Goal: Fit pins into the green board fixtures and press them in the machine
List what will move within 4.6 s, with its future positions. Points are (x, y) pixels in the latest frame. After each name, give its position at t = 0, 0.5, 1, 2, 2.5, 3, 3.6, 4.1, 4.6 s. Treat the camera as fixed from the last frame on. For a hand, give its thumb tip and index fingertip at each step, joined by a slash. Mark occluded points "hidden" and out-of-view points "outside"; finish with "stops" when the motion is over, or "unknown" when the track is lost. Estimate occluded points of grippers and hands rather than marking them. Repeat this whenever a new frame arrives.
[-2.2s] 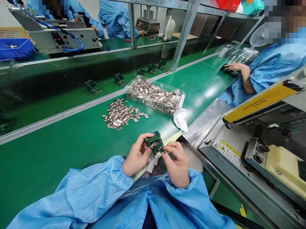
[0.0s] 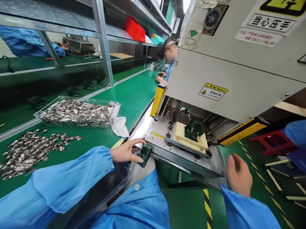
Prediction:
green board fixture: (143, 155) (145, 151) outside outside stops
green board fixture: hidden hidden hidden hidden outside outside (73, 175) (82, 180) (81, 181)
small metal clip: hidden hidden hidden hidden (88, 130) (94, 147) (86, 171) hidden hidden
left hand: (142, 161)/(147, 146) (141, 160)/(149, 146) outside unknown

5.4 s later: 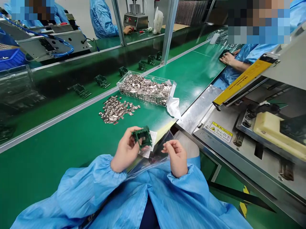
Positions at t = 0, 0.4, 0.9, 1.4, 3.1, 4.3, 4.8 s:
green board fixture: hidden hidden hidden hidden outside (202, 142) (200, 140)
green board fixture: (142, 137) (149, 131) (152, 133) (148, 131) outside outside hidden
left hand: (146, 141)/(141, 132) (151, 134)/(147, 125) (150, 136)/(151, 127) (149, 133)/(148, 125) (238, 143)/(247, 128) (202, 151)/(208, 137) (202, 145)/(206, 134)
right hand: (163, 143)/(161, 146) (148, 152)/(147, 161) (150, 151)/(148, 158) (153, 157)/(157, 162) outside unknown

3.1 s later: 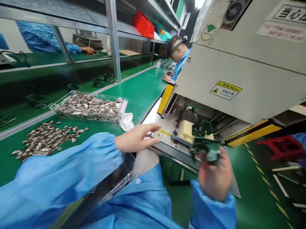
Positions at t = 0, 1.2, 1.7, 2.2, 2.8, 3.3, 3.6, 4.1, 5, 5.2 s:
green board fixture: (203, 128) (150, 149) (150, 147) outside outside stops
green board fixture: (207, 150) (201, 129) hidden hidden hidden hidden hidden hidden hidden hidden
green board fixture: hidden hidden outside outside outside outside outside outside (85, 173) (87, 176)
small metal clip: hidden hidden hidden hidden hidden (96, 129) (94, 142) (100, 162) (94, 174) hidden
left hand: (160, 143)/(166, 130) (148, 158)/(153, 142) (148, 152)/(153, 140) outside outside outside outside outside (88, 181)/(83, 164) (87, 184)/(85, 166)

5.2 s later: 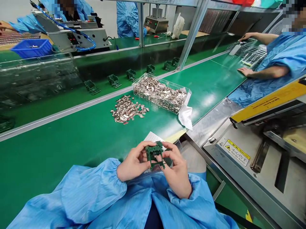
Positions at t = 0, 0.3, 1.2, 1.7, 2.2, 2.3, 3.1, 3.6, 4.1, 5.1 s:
green board fixture: (155, 155) (157, 157) (155, 160) (153, 136) (161, 137) (161, 137) (164, 141) (167, 146) (172, 156) outside
left hand: (157, 163)/(156, 146) (154, 159)/(156, 149) (155, 160)/(156, 152) (158, 141)/(153, 132) (163, 140)/(163, 131) (164, 139)/(162, 131) (162, 142)/(162, 134) (162, 147)/(165, 137) (170, 157)/(176, 145) (291, 180)/(284, 151)
right hand: (159, 157)/(159, 160) (159, 156)/(159, 161) (157, 159)/(161, 164) (167, 157)/(163, 160) (158, 160)/(155, 169) (157, 161)/(156, 170) (172, 145)/(169, 145) (168, 144)/(167, 149) (177, 170)/(185, 145) outside

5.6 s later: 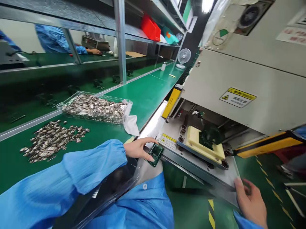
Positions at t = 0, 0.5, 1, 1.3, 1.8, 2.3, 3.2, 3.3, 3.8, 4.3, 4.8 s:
green board fixture: (155, 153) (154, 151) outside outside outside stops
green board fixture: hidden hidden outside outside outside outside (43, 182) (64, 178) (82, 180) (77, 183) (81, 186)
small metal clip: hidden hidden hidden hidden (87, 128) (91, 136) (76, 178) (81, 176) hidden hidden hidden
left hand: (153, 159)/(159, 145) (153, 161)/(158, 146) outside outside outside outside (51, 191)/(39, 174) (70, 187)/(61, 170) (82, 186)/(81, 170) (78, 183)/(79, 171) (83, 187)/(83, 175)

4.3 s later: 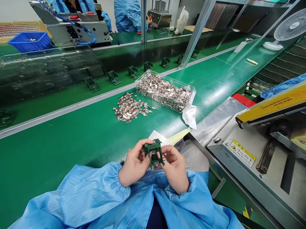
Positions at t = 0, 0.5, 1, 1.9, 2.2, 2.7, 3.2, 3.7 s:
green board fixture: (154, 153) (156, 157) (166, 137) (167, 140) (167, 142) (167, 142) (257, 168) outside
left hand: (154, 154)/(153, 144) (156, 158)/(155, 148) (167, 140)/(163, 131) (165, 143)/(164, 132) (164, 144)/(166, 134) (166, 145)/(167, 135) (305, 192)/outside outside
right hand: (155, 154)/(160, 154) (160, 156)/(163, 159) (163, 157)/(159, 164) (178, 151)/(174, 149) (169, 143)/(167, 145) (174, 151)/(178, 140) unknown

